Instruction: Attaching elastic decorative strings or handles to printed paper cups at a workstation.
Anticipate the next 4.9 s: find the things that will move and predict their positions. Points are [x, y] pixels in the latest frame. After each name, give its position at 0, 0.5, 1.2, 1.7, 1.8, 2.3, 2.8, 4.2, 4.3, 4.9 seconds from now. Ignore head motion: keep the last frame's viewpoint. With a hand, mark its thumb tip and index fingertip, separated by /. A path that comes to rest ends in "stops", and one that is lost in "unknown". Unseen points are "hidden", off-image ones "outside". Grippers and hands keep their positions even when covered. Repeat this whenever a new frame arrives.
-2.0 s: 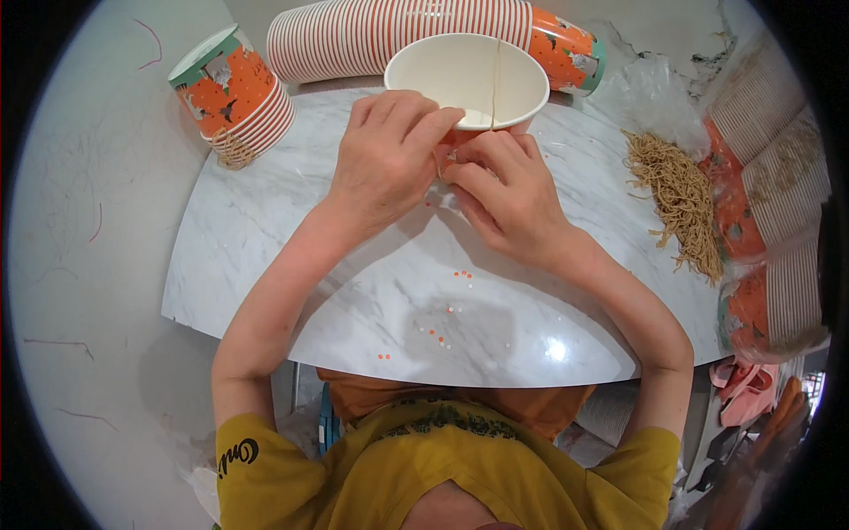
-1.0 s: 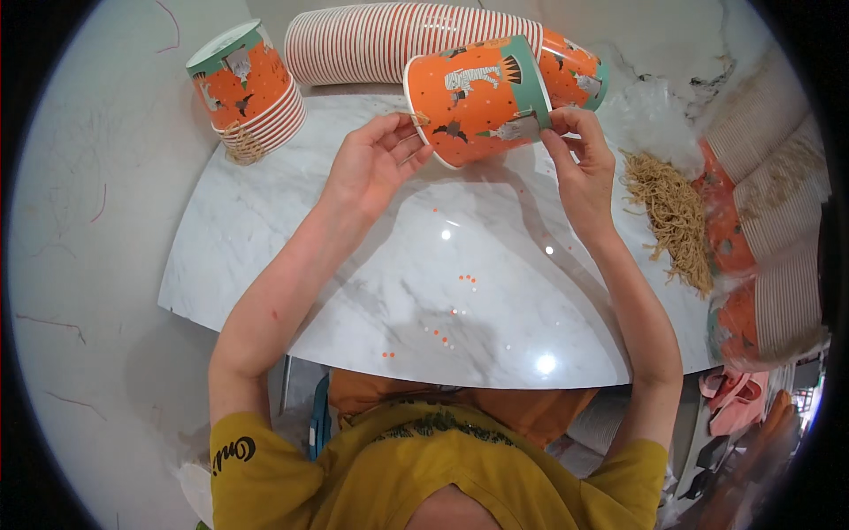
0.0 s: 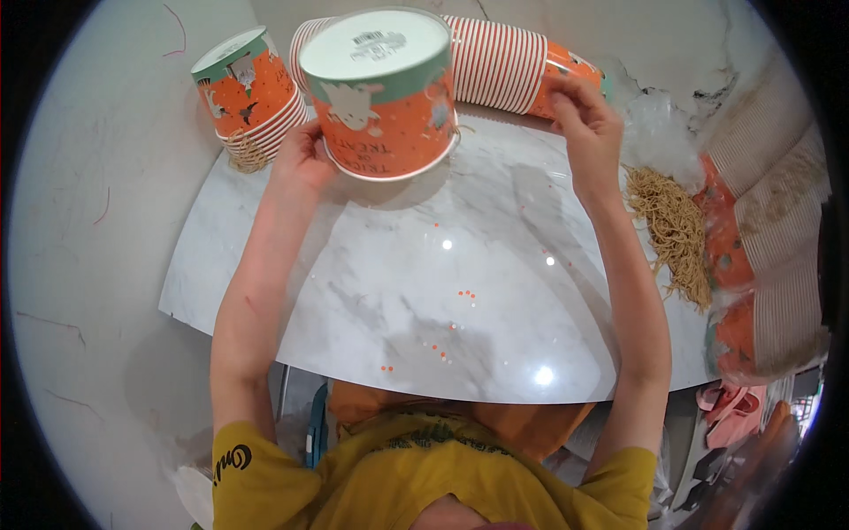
orange printed paper cup with string handle: [382, 98] [402, 117] [451, 105] [508, 167] [505, 169] [484, 142] [438, 97] [406, 155] [413, 147] [429, 128]
left hand: [323, 121]/[333, 110] [342, 121]/[358, 110] [375, 121]/[397, 117] [384, 100]/[396, 83] [399, 108]/[410, 88] [372, 99]/[404, 99] [367, 104]/[400, 120] [352, 117]/[369, 109] [354, 123]/[367, 118] [352, 107]/[358, 107]
right hand: [552, 96]/[541, 83] [495, 131]/[479, 142] [553, 94]/[541, 105] [561, 104]/[548, 106] [559, 104]/[545, 107] [554, 102]/[537, 107] [537, 109]/[524, 120] [491, 158]/[484, 163] [493, 160]/[487, 165] [499, 160]/[493, 163]

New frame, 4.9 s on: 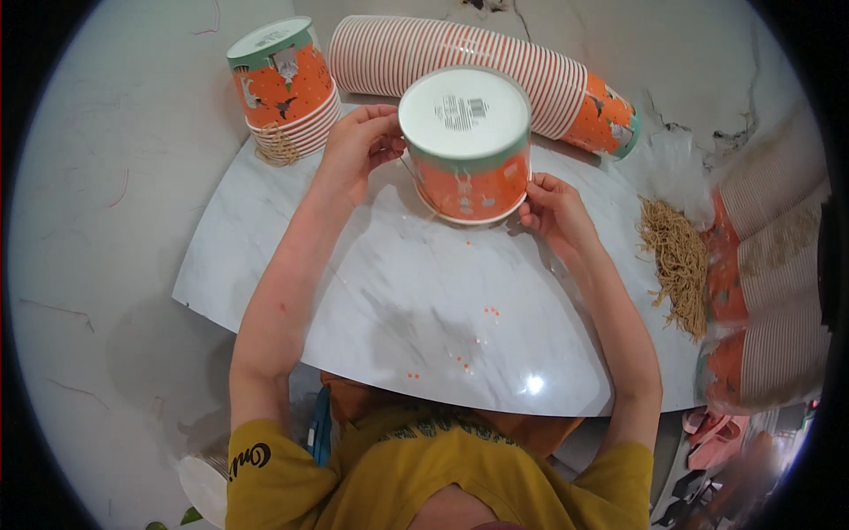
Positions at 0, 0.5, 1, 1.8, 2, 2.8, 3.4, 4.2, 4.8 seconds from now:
orange printed paper cup with string handle: [467, 146] [373, 45] [262, 21] [265, 38] [264, 48] [267, 62] [265, 67] [268, 68] [274, 74]
left hand: [394, 116]/[399, 116] [332, 57]/[314, 17] [229, 39]/[205, 13] [234, 42]/[225, 42] [232, 50]/[226, 56] [236, 80]/[234, 85] [234, 86]/[236, 90] [239, 93]/[241, 100] [245, 96]/[245, 106]
right hand: [529, 183]/[523, 186] [427, 99]/[425, 73] [331, 61]/[326, 32] [303, 58]/[318, 41] [304, 62]/[321, 44] [309, 80]/[328, 58] [307, 89]/[331, 64] [310, 88]/[328, 65] [327, 91]/[333, 71]

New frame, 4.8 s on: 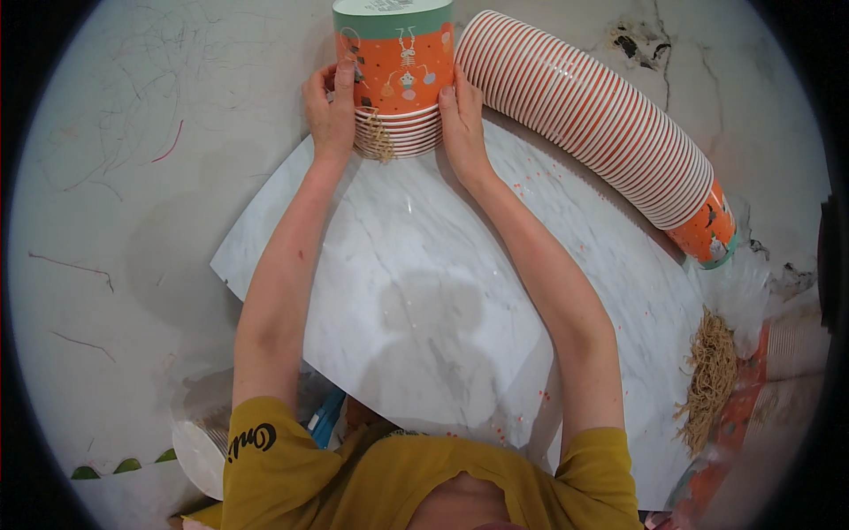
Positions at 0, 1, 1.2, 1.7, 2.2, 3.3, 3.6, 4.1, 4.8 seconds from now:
orange trick-or-treat paper cup: [706, 228] [706, 228] [706, 228] [706, 228] [706, 228] [706, 228] [710, 228] [709, 225] [724, 248]
left hand: [348, 65]/[343, 72] [337, 70]/[341, 85] [328, 86]/[340, 96] [336, 106]/[345, 102] [324, 94]/[338, 103] [594, 219]/[631, 187] [653, 233]/[698, 210] [651, 225]/[701, 194] [654, 227]/[698, 194]
right hand: [446, 90]/[456, 66] [459, 92]/[455, 75] [459, 93]/[454, 77] [456, 112]/[454, 88] [459, 147]/[452, 129] [716, 268]/[711, 259] [710, 261]/[707, 255] [711, 257]/[711, 256] [730, 288]/[731, 286]

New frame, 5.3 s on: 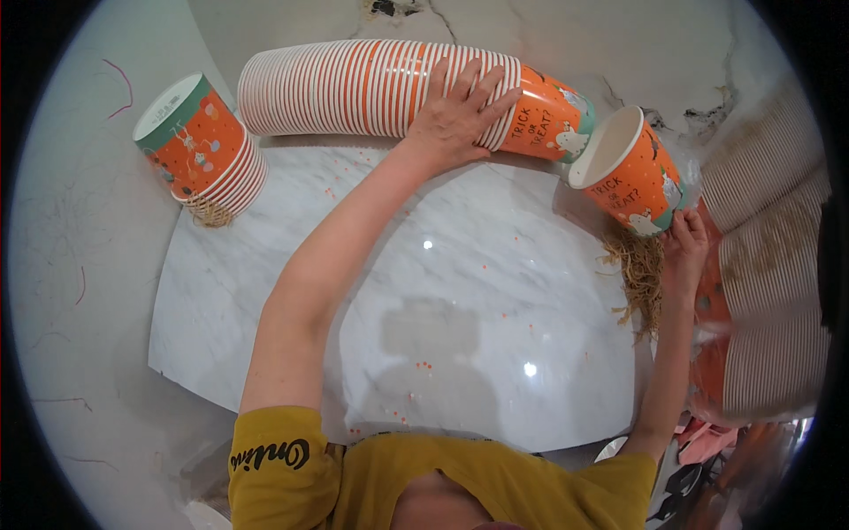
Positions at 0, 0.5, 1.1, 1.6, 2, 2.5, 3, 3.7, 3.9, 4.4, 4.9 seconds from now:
orange trick-or-treat paper cup: [629, 172] [584, 209] [462, 216] [446, 197] [403, 176] [394, 175] [397, 168] [399, 182] [399, 183] [406, 173] [396, 165]
left hand: [487, 154]/[520, 94] [494, 154]/[496, 115] [421, 172]/[447, 164] [378, 170]/[401, 140] [373, 165]/[387, 141] [353, 149]/[366, 141] [356, 148]/[365, 129] [393, 168]/[402, 154] [397, 174]/[406, 157] [402, 170]/[406, 151] [406, 173]/[409, 158]
right hand: [677, 212]/[677, 210] [643, 244]/[641, 237] [530, 238]/[518, 242] [504, 231]/[489, 231] [465, 215]/[465, 218] [461, 205]/[461, 208] [455, 219]/[463, 219] [440, 174]/[439, 152] [436, 171]/[434, 148] [438, 171]/[431, 152] [437, 177]/[430, 155]

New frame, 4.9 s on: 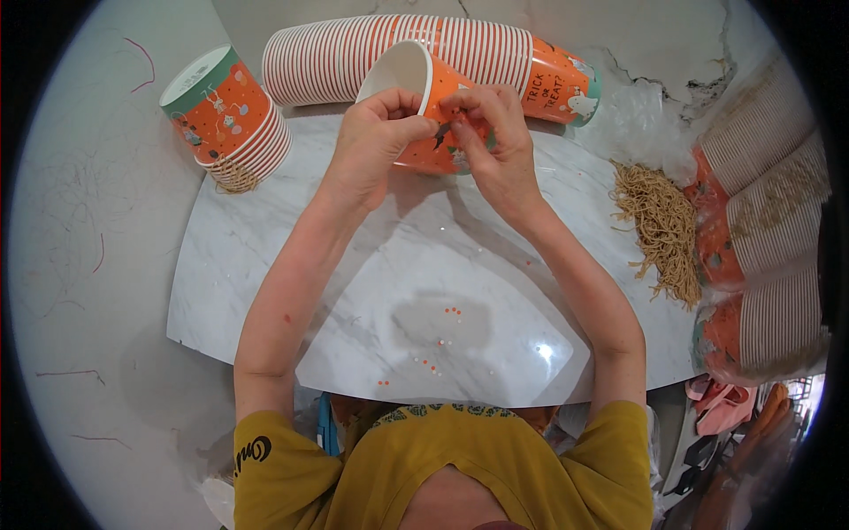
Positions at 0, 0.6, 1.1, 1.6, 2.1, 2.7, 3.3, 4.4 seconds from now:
orange trick-or-treat paper cup: [427, 109] [426, 108] [424, 107] [427, 107] [413, 101] [444, 125] [441, 131] [473, 131]
left hand: [433, 122]/[435, 110] [432, 119]/[434, 111] [431, 122]/[435, 115] [433, 126]/[435, 114] [443, 141]/[441, 132] [439, 175]/[445, 164] [445, 173]/[447, 159] [462, 156]/[484, 137]
right hand: [460, 128]/[454, 107] [460, 132]/[450, 108] [462, 140]/[446, 114] [461, 134]/[461, 112] [469, 130]/[464, 121] [513, 86]/[501, 89] [514, 103]/[502, 119] [624, 228]/[624, 219]

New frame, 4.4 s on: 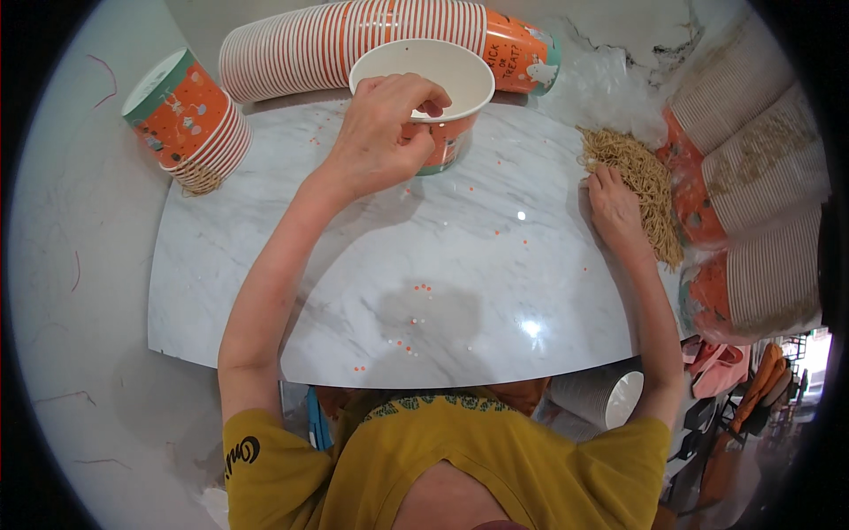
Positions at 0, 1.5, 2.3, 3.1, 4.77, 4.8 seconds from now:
tan elastic string: hidden [494, 202] [488, 208] [515, 213] [493, 175] [493, 175]
left hand: [417, 129]/[439, 108] [403, 189]/[397, 189] [388, 188]/[385, 197] [388, 183]/[392, 187] [451, 129]/[445, 146] [451, 131]/[446, 145]
right hand: [596, 194]/[596, 185] [405, 201]/[404, 204] [400, 204]/[400, 211] [405, 187]/[405, 196] [461, 140]/[461, 130] [461, 140]/[461, 131]

